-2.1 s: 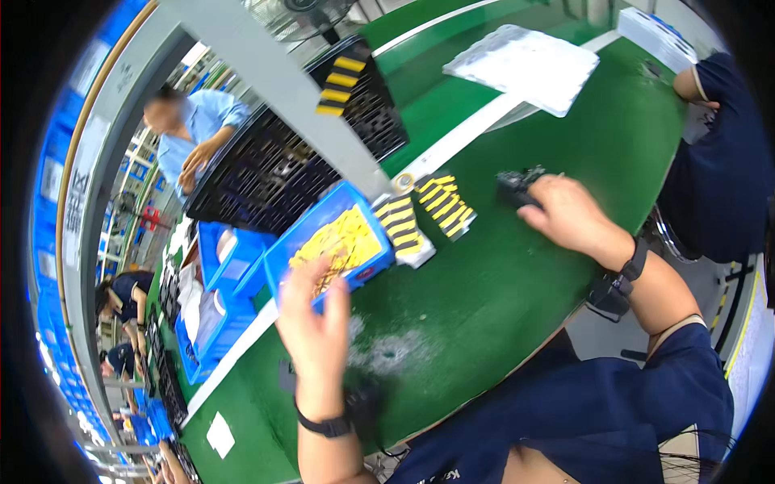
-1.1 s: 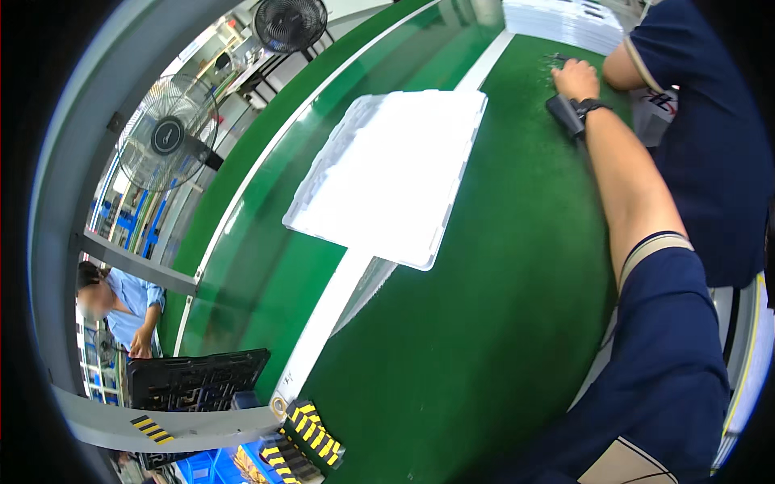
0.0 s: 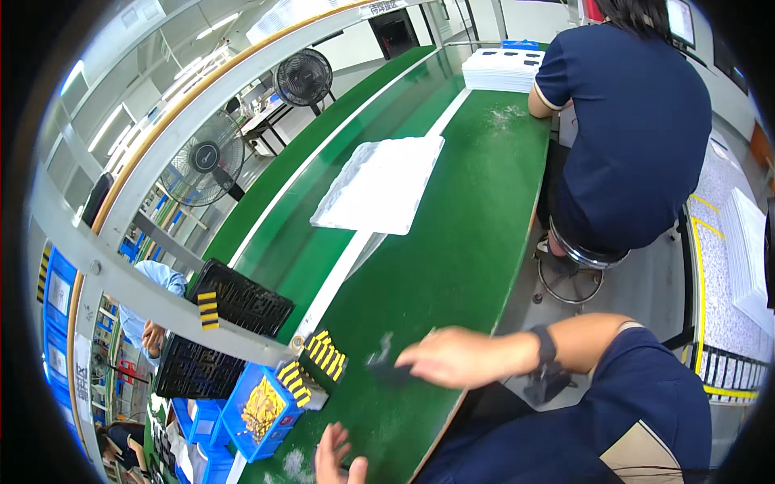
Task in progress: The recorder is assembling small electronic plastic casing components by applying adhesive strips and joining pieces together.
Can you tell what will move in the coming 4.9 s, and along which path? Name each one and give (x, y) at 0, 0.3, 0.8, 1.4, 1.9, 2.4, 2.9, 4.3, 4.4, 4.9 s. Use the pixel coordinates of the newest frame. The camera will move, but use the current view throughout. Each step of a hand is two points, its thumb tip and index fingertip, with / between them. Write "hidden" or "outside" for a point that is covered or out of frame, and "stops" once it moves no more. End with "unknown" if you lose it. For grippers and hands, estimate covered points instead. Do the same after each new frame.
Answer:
white molded plastic tray: (381, 184) (381, 184) (437, 262) (446, 285) (427, 280) (267, 399) outside outside stops
yellow and black adhesive strip sheet: (208, 311) (208, 311) (208, 311) (208, 311) (208, 311) (208, 311) (208, 311) (208, 311) (208, 311) (230, 376)
black L-shaped plastic casing: (390, 368) (343, 450) (310, 462) (343, 482) outside outside outside outside outside (287, 478)
left hand: (359, 458)/(339, 436) (337, 451)/(331, 446) (296, 467)/(290, 461) (336, 483)/(334, 474) outside/(368, 475) outside outside outside outside/(275, 477) (281, 470)/(279, 461)
right hand: (418, 372)/(401, 364) (359, 308)/(358, 289) (513, 263)/(516, 246) (558, 347)/(566, 298) (560, 360)/(574, 304) (443, 442)/(415, 374) (313, 476)/(277, 445) (238, 366)/(230, 345) (240, 330)/(244, 310) (241, 384)/(242, 372)

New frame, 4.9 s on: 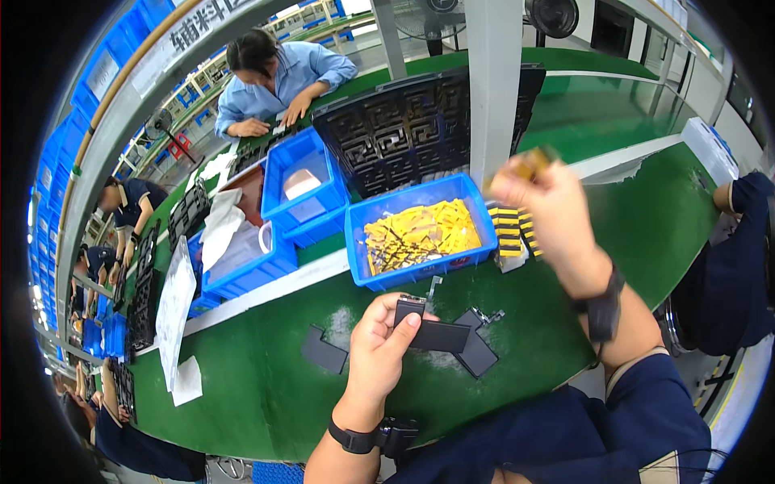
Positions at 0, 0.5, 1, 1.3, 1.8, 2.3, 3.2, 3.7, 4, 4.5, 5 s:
yellow and black adhesive strip sheet: (528, 167) (466, 293) (456, 294) (457, 292) (454, 296) (446, 302) (459, 323) (449, 304) (482, 259) (462, 328) (457, 336)
black L-shaped plastic casing: (432, 332) (457, 340) (458, 345) (459, 345) (455, 344) (452, 340) (451, 339) (442, 327) (442, 322) (427, 336) (422, 342)
left hand: (417, 317)/(417, 304) (444, 325)/(439, 309) (447, 327)/(442, 311) (447, 327)/(441, 310) (445, 326)/(436, 309) (433, 327)/(428, 303) (440, 326)/(424, 294) (437, 322)/(423, 299) (419, 313)/(413, 296) (401, 314)/(384, 293) (400, 319)/(398, 305)
right hand: (493, 186)/(498, 176) (450, 309)/(449, 297) (445, 312)/(444, 298) (447, 310)/(446, 297) (444, 310)/(443, 293) (450, 306)/(450, 292) (444, 321)/(447, 314) (447, 308)/(452, 299) (464, 259)/(466, 253) (450, 340)/(446, 336) (446, 347)/(444, 342)

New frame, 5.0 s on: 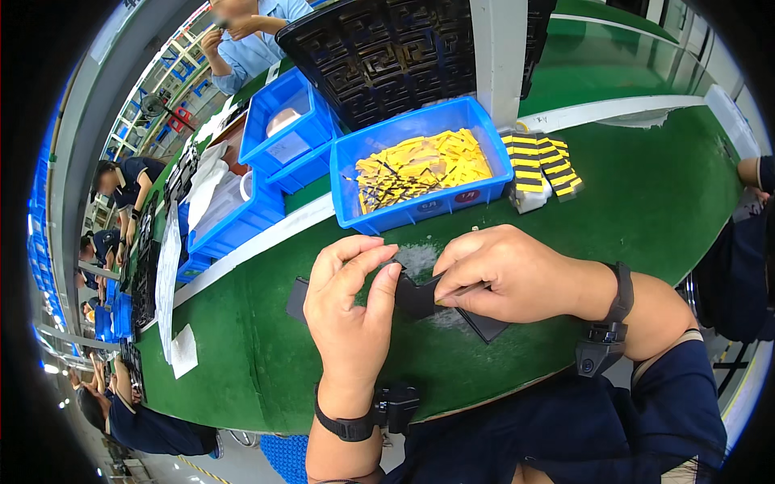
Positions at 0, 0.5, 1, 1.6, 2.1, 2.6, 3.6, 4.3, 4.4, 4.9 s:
yellow and black adhesive strip sheet: (463, 290) (462, 292) (459, 287) (454, 250) (457, 254) (447, 232) (472, 225) (463, 246) (464, 246) (455, 244)
black L-shaped plastic casing: (417, 298) (418, 299) (415, 290) (324, 300) (314, 306) (284, 296) stops
black L-shaped plastic casing: (486, 325) (486, 325) (486, 325) (486, 325) (486, 325) (486, 325) (474, 293) (483, 297) (483, 297) (474, 291)
left hand: (392, 269)/(388, 250) (391, 266)/(391, 258) (399, 258)/(400, 243) (307, 281)/(301, 261) (331, 322)/(283, 270) (416, 273)/(403, 239) (465, 280)/(451, 249) (465, 275)/(464, 256) (465, 274)/(464, 255) (445, 272)/(448, 246)
right hand: (450, 304)/(447, 298) (451, 304)/(442, 300) (447, 297)/(441, 292) (445, 263)/(439, 254) (446, 262)/(439, 257) (433, 251)/(424, 240) (470, 236)/(462, 221) (464, 252)/(460, 241) (464, 253)/(461, 241) (467, 255)/(463, 234)

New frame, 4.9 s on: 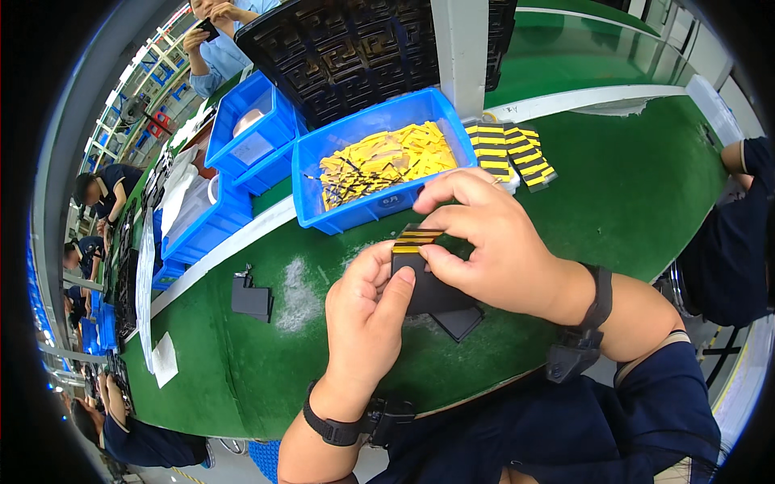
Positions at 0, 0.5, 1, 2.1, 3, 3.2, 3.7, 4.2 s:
yellow and black adhesive strip sheet: (415, 240) (412, 258) (412, 257) (428, 236) hidden hidden hidden hidden
black L-shaped plastic casing: (434, 288) (427, 292) (416, 286) (418, 274) (393, 279) (394, 284) stops
left hand: (407, 269)/(411, 242) (409, 270)/(407, 245) (400, 265)/(394, 237) (411, 269)/(393, 239) (367, 260)/(348, 229) (364, 262)/(355, 233) (366, 264)/(360, 250) (360, 262)/(358, 256)
right hand: (430, 251)/(423, 229) (438, 251)/(433, 247) (424, 264)/(423, 262) (431, 243)/(436, 231) (435, 293)/(426, 287) (436, 298)/(430, 293) (433, 303)/(429, 299) (431, 303)/(429, 300)

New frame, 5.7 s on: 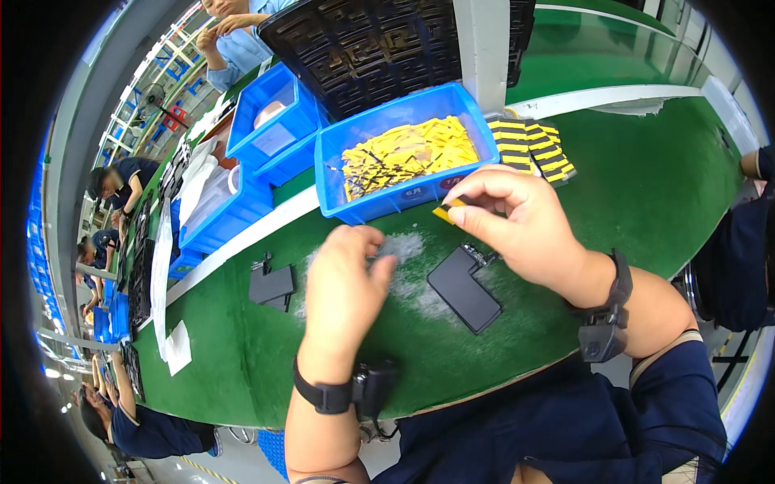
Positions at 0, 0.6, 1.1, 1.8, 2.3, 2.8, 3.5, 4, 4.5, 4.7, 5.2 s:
yellow and black adhesive strip sheet: (449, 211) (446, 232) (447, 238) (455, 230) (438, 234) (431, 239) (431, 250) (432, 225) (432, 192) hidden hidden
black L-shaped plastic casing: (463, 288) (463, 286) (459, 286) (461, 288) (459, 276) (451, 281) (440, 271) (451, 265) (436, 258) (431, 254) (416, 278)
left hand: (404, 268)/(384, 243) (442, 259)/(440, 245) (438, 261)/(438, 240) (442, 265)/(435, 241) (437, 257)/(432, 233) (435, 262)/(430, 235) (439, 266)/(420, 230) (427, 253)/(420, 225) (416, 247)/(410, 225) (393, 240)/(393, 220) (381, 248)/(374, 222)
right hand: (455, 215)/(449, 208) (454, 228)/(447, 215) (453, 234)/(446, 222) (453, 242)/(455, 223) (457, 232)/(458, 225) (459, 236)/(456, 234) (450, 261)/(450, 253) (453, 232)/(456, 219) (465, 196)/(467, 189) (463, 180)/(462, 171) (452, 291)/(449, 287)

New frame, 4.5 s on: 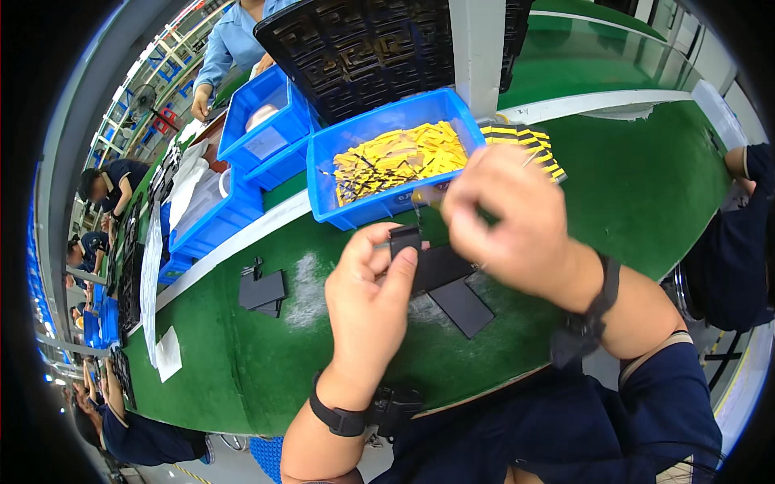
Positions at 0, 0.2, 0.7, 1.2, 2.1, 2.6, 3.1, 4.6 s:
yellow and black adhesive strip sheet: (426, 196) hidden hidden hidden hidden (429, 244) (424, 258) (435, 247)
black L-shaped plastic casing: (430, 263) (426, 258) (411, 282) (408, 287) (406, 279) (264, 282) stops
black L-shaped plastic casing: (463, 309) (463, 309) (463, 309) (463, 309) (463, 309) (463, 309) (463, 309) (451, 291)
left hand: (409, 252)/(402, 230) (386, 245)/(386, 225) (374, 253)/(368, 227) (375, 257)/(372, 241) (385, 254)/(376, 238) (239, 269)/(223, 251) (414, 265)/(403, 238) (429, 265)/(427, 250)
right hand: (458, 201)/(461, 193) (456, 184)/(455, 176) (446, 295)/(442, 291) (444, 301)/(441, 295) (439, 293)/(436, 287) (439, 248)/(428, 239) (431, 253)/(425, 246) (443, 245)/(439, 228)

